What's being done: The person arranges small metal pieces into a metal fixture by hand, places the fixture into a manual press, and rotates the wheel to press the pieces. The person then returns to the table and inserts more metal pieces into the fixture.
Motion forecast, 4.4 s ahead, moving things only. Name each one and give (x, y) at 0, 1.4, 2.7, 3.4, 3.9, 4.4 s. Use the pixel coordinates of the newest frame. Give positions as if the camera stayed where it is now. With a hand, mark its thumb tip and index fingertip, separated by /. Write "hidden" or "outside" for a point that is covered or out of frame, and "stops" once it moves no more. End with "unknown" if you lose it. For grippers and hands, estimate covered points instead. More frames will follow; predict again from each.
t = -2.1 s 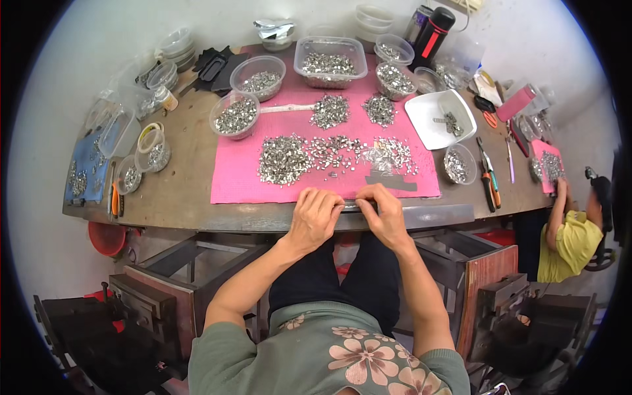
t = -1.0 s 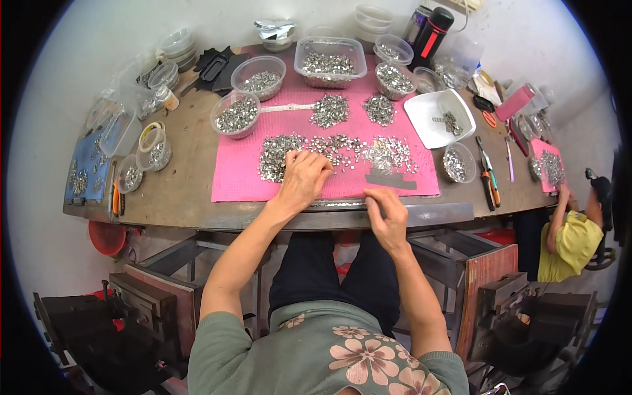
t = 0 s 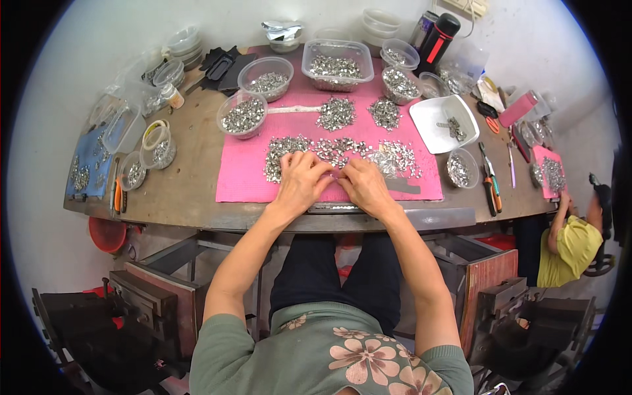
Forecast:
dark slotted metal fixture: (338, 210) (340, 210) (341, 209) (349, 208) (335, 203) (445, 260)
silver metal link band: (338, 207) (338, 207) (338, 207) (352, 208) (358, 209) (489, 279)
left hand: (329, 178)/(329, 170) (339, 221)/(332, 193) (334, 216)/(332, 197) (332, 214)/(328, 192) (307, 210)/(303, 193) (428, 246)/(440, 233)
right hand: (341, 180)/(345, 176) (359, 208)/(360, 203) (360, 212)/(359, 208) (372, 221)/(374, 199) (361, 221)/(369, 192) (448, 291)/(466, 279)

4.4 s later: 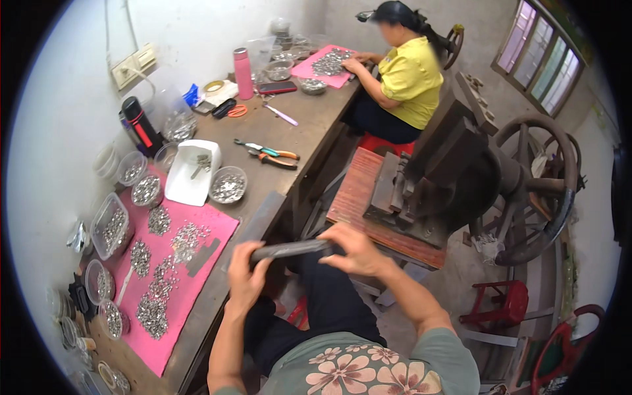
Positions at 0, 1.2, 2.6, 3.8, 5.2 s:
dark slotted metal fixture: (291, 250) (391, 199) (401, 195) (398, 194) (208, 297)
silver metal link band: (293, 248) (396, 195) hidden hidden hidden
left hand: (268, 259)/(260, 245) (398, 227)/(390, 183) (406, 221)/(398, 180) (393, 203)/(396, 178) (195, 313)/(191, 305)
right hand: (324, 261)/(322, 239) (513, 249)/(516, 253) (561, 179)/(564, 177) (568, 153)/(575, 132) (215, 294)/(203, 276)

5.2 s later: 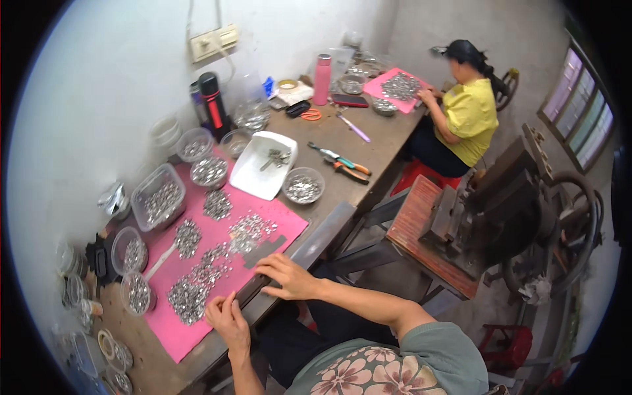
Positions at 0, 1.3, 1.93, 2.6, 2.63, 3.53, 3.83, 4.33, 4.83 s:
round clear plastic bowl of metal pieces: (129, 252) (129, 252) (129, 252) (138, 244) (139, 242) (148, 246) (147, 246) (152, 251) (154, 249)
left hand: (236, 304)/(234, 295) (248, 303)/(227, 293) (239, 299)/(221, 290) (130, 260)/(124, 262) (129, 259)/(124, 261) (126, 243)/(123, 244) (126, 245)/(124, 245) (128, 243)/(126, 243) (132, 242)/(131, 242)
right hand: (264, 289)/(258, 269) (265, 276)/(260, 266) (276, 186)/(272, 174) (289, 242)/(282, 239) (289, 242)/(282, 239) unknown

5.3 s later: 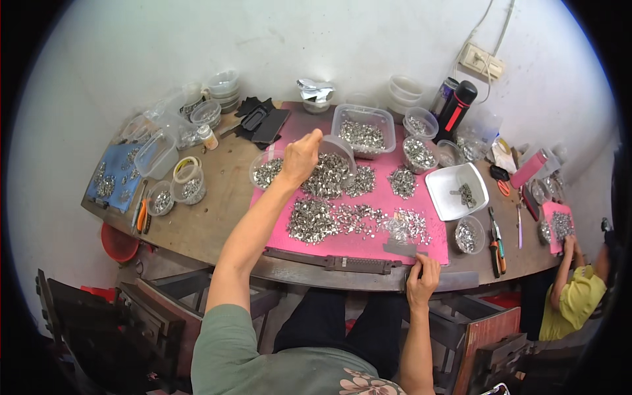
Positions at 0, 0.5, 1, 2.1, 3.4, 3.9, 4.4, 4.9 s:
round clear plastic bowl of metal pieces: (329, 166) (321, 157) (321, 149) (304, 133) stops
left hand: (318, 137)/(318, 137) (310, 135)/(313, 128) (303, 126)/(302, 124) (282, 124)/(273, 117) (352, 191)/(351, 182) (367, 194)/(368, 185) (346, 274)/(344, 251) (363, 263)/(364, 252)
right hand: (420, 262)/(419, 255) (420, 262)/(419, 255) (421, 261)/(420, 254) (420, 262)/(418, 254) (420, 261)/(418, 255) (419, 260)/(418, 254) (440, 249)/(441, 242) (427, 244)/(428, 240)

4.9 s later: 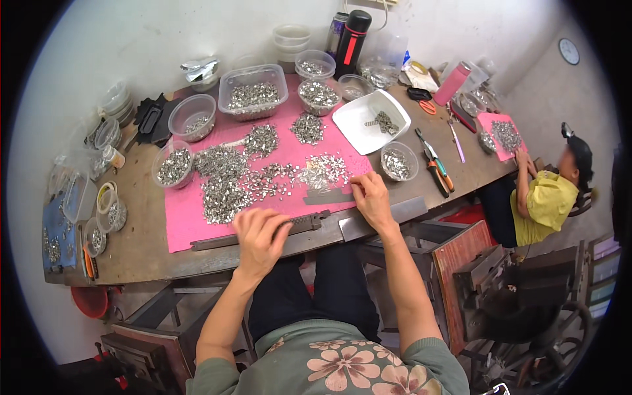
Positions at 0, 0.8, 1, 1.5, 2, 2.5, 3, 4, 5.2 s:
left hand: (290, 227)/(286, 215) (340, 187)/(339, 183) (337, 188)/(336, 185) (302, 203)/(302, 201) (300, 203)/(299, 199) (299, 223)/(297, 218) (297, 225)/(296, 220) (298, 224)/(294, 219) (286, 224)/(286, 219)
right hand: (355, 185)/(354, 180) (354, 190)/(356, 186) (354, 199)/(354, 196) (353, 199)/(354, 197) (351, 200)/(352, 197) (312, 221)/(313, 217) (312, 222)/(309, 217) (353, 186)/(353, 182) (305, 224)/(303, 219)

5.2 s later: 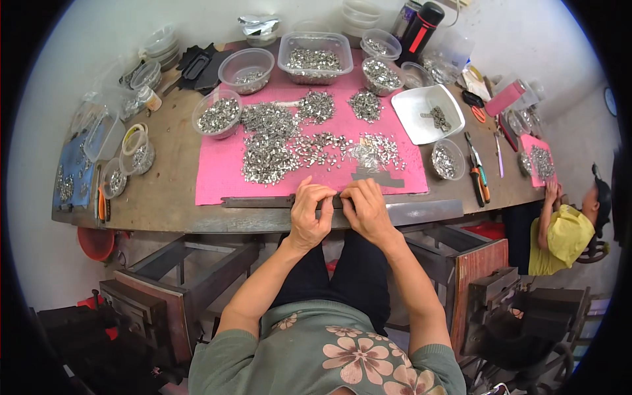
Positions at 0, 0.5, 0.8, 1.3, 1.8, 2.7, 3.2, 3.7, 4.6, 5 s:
left hand: (328, 196)/(330, 192) (321, 196)/(324, 191) (271, 181)/(268, 178) (272, 184)/(271, 183) (270, 186)/(267, 183) (306, 196)/(305, 193) (310, 199)/(309, 196) (307, 199)/(305, 189) (299, 192)/(295, 172) (330, 203)/(306, 168)
right hand: (345, 201)/(346, 196) (420, 165)/(419, 159) (439, 159)/(440, 157) (448, 154)/(448, 154) (424, 168)/(425, 166) (394, 191)/(396, 188) (395, 190)/(395, 187) (391, 193)/(385, 187) (356, 198)/(357, 195) (355, 198)/(358, 191)

